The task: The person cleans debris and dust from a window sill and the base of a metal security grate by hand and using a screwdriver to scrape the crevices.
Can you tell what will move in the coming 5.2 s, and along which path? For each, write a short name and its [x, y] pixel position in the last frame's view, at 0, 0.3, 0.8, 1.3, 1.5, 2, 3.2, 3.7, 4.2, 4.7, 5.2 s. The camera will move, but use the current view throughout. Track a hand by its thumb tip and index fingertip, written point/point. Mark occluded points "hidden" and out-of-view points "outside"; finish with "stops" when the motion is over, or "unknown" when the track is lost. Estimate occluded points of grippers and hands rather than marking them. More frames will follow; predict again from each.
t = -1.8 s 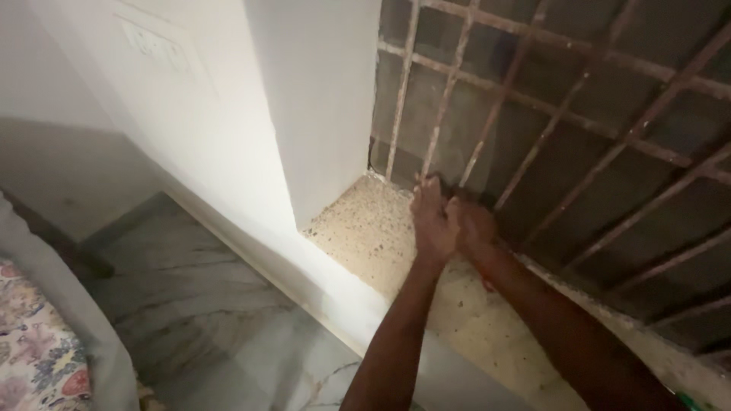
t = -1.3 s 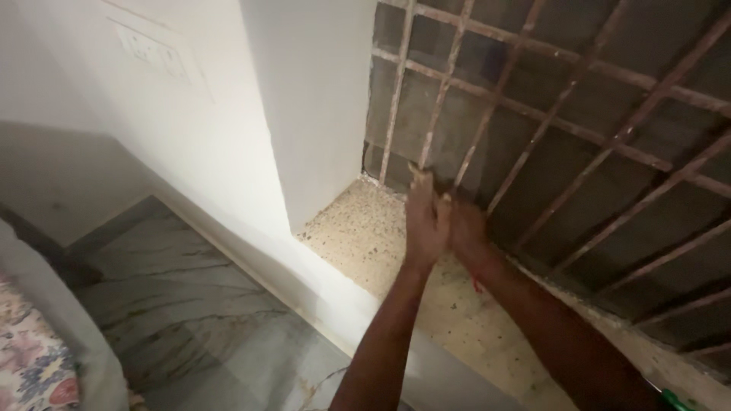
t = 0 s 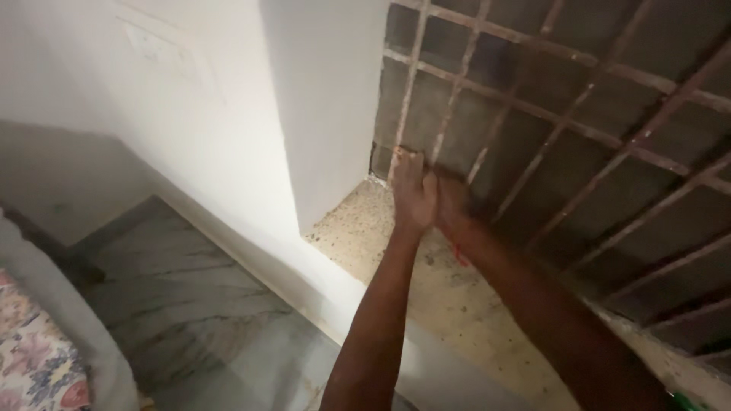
flat metal blade with orange end: [407, 155] [403, 154] [405, 192] [403, 157] [401, 131] [366, 160] [364, 187] [361, 205] [362, 229] [365, 213] [373, 231]
left hand: [432, 172]/[417, 148] [429, 180]/[415, 156] [419, 201]/[413, 187] [392, 220]/[386, 194] [372, 229]/[378, 202] [314, 245]/[340, 212] [341, 238]/[341, 230] [345, 255]/[346, 245] [351, 264]/[351, 255] [357, 261]/[356, 251] [373, 272]/[371, 265]
right hand: [424, 184]/[430, 182] [417, 189]/[421, 182] [418, 215]/[427, 218] [396, 168]/[391, 159] [396, 135]/[393, 130] [380, 118]/[387, 111] [379, 152]/[389, 139] [379, 167]/[386, 154] [379, 175]/[385, 165] [375, 174]/[378, 162] [383, 189]/[374, 192]

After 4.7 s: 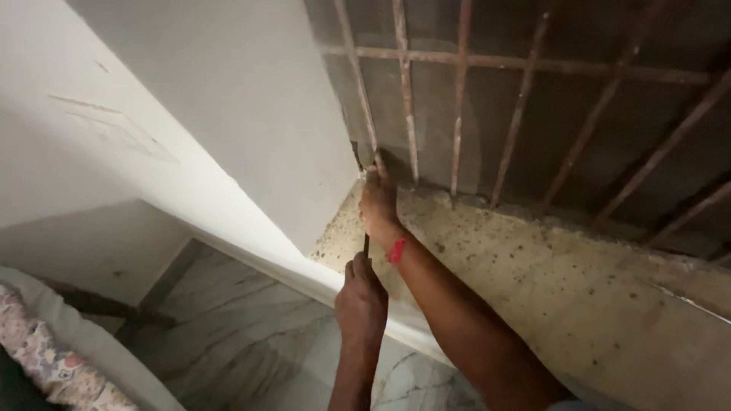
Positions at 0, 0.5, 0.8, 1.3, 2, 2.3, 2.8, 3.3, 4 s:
flat metal blade with orange end: [370, 217] [383, 232] [402, 234] [394, 206] [384, 116] [379, 109] [390, 129] [393, 168] [387, 141]
left hand: [369, 268]/[366, 259] [387, 276]/[384, 269] [407, 277]/[400, 264] [391, 264]/[389, 249] [372, 191]/[369, 151] [364, 186]/[362, 148] [369, 205]/[367, 168] [375, 220]/[374, 192] [381, 205]/[382, 181]
right hand: [372, 174]/[373, 161] [386, 186]/[379, 190] [405, 170]/[402, 163] [406, 141]/[408, 125] [395, 69]/[402, 49] [391, 59]/[396, 40] [395, 88]/[400, 73] [403, 123]/[404, 110] [393, 100]/[392, 87]

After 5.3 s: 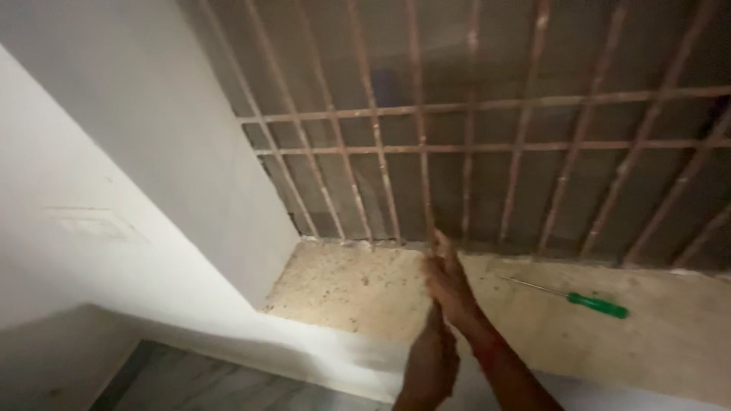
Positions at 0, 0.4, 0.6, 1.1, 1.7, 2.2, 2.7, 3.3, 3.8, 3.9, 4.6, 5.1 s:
flat metal blade with orange end: [435, 274] [576, 368] [568, 404] [497, 327] [452, 274] [383, 161] [403, 194] [386, 163] [363, 110] [365, 107] [371, 105] [370, 145]
left hand: [447, 323]/[441, 307] [589, 400]/[560, 335] [576, 369]/[546, 317] [503, 339]/[516, 344] [441, 268]/[454, 263] [429, 224]/[405, 203] [411, 197]/[411, 177] [421, 195]/[406, 171] [401, 132]/[383, 105] [399, 145]/[385, 117] [404, 132]/[387, 107] [394, 176]/[386, 149]
right hand: [423, 255]/[435, 232] [577, 319]/[587, 296] [580, 329]/[585, 294] [505, 388]/[505, 336] [468, 293]/[469, 256] [417, 184]/[391, 159] [426, 209]/[424, 198] [423, 205]/[407, 182] [411, 142]/[394, 121] [404, 126]/[387, 105] [412, 168]/[399, 149] [399, 170]/[397, 173]

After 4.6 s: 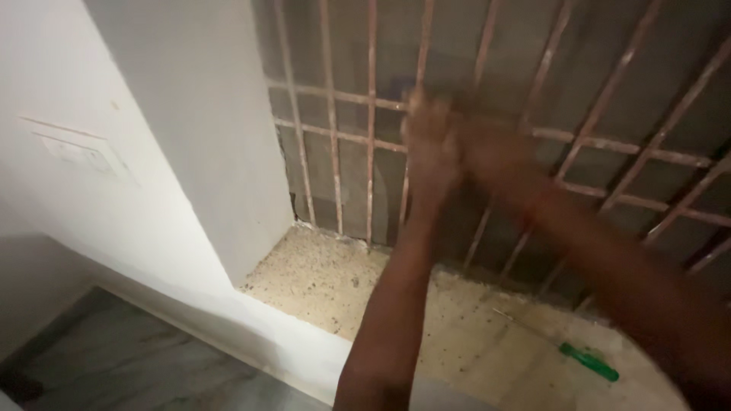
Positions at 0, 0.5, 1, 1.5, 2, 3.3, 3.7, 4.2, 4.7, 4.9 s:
flat metal blade with orange end: [420, 100] [410, 142] [411, 170] [411, 162] [365, 130] [345, 146] [348, 139] [304, 62] [315, 107] [315, 72]
left hand: [451, 138]/[440, 107] [432, 182]/[426, 151] [429, 205]/[418, 175] [430, 201]/[422, 169] [384, 169]/[376, 132] [356, 176]/[351, 149] [355, 158]/[355, 136] [326, 91]/[328, 68] [325, 155]/[323, 135] [320, 108]/[320, 86]
right hand: [444, 178]/[433, 155] [432, 176]/[425, 179] [433, 214]/[430, 197] [434, 214]/[430, 197] [391, 139]/[395, 124] [366, 180]/[378, 175] [370, 175]/[371, 165] [350, 122]/[345, 95] [337, 161]/[355, 163] [341, 175]/[357, 171]

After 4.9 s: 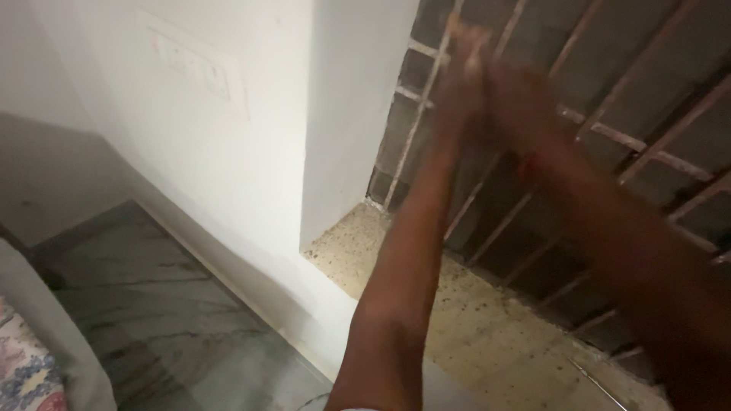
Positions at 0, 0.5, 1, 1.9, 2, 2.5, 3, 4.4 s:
flat metal blade with orange end: [459, 27] [460, 35] [469, 2] outside [467, 53] outside hidden [412, 163]
left hand: [461, 71]/[463, 45] [468, 80]/[473, 51] [471, 92]/[472, 64] [497, 45]/[496, 23] [483, 75]/[486, 47] outside unknown
right hand: [439, 153]/[453, 153] [437, 170]/[449, 161] [445, 151]/[456, 131] [495, 73]/[505, 28] [488, 86]/[493, 51] [490, 63]/[487, 50] [460, 134]/[459, 119] [431, 209]/[432, 199]

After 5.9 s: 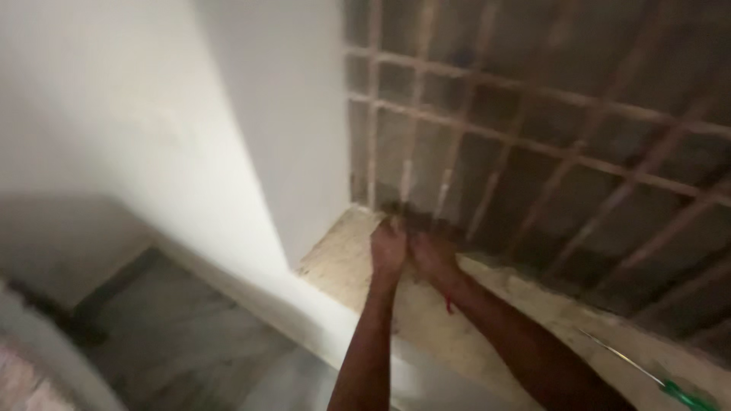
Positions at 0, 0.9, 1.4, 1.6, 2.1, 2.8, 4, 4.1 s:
flat metal blade with orange end: [396, 224] [611, 390] outside outside outside [566, 165] [577, 148] [578, 170]
left hand: [399, 218]/[397, 219] outside outside outside outside [528, 215]/[510, 194] [500, 185]/[505, 201] [509, 186]/[512, 196]
right hand: [411, 244]/[417, 248] outside/[619, 399] outside outside outside/[650, 409] [576, 205]/[559, 166] [598, 197]/[578, 157] [598, 201]/[580, 160]

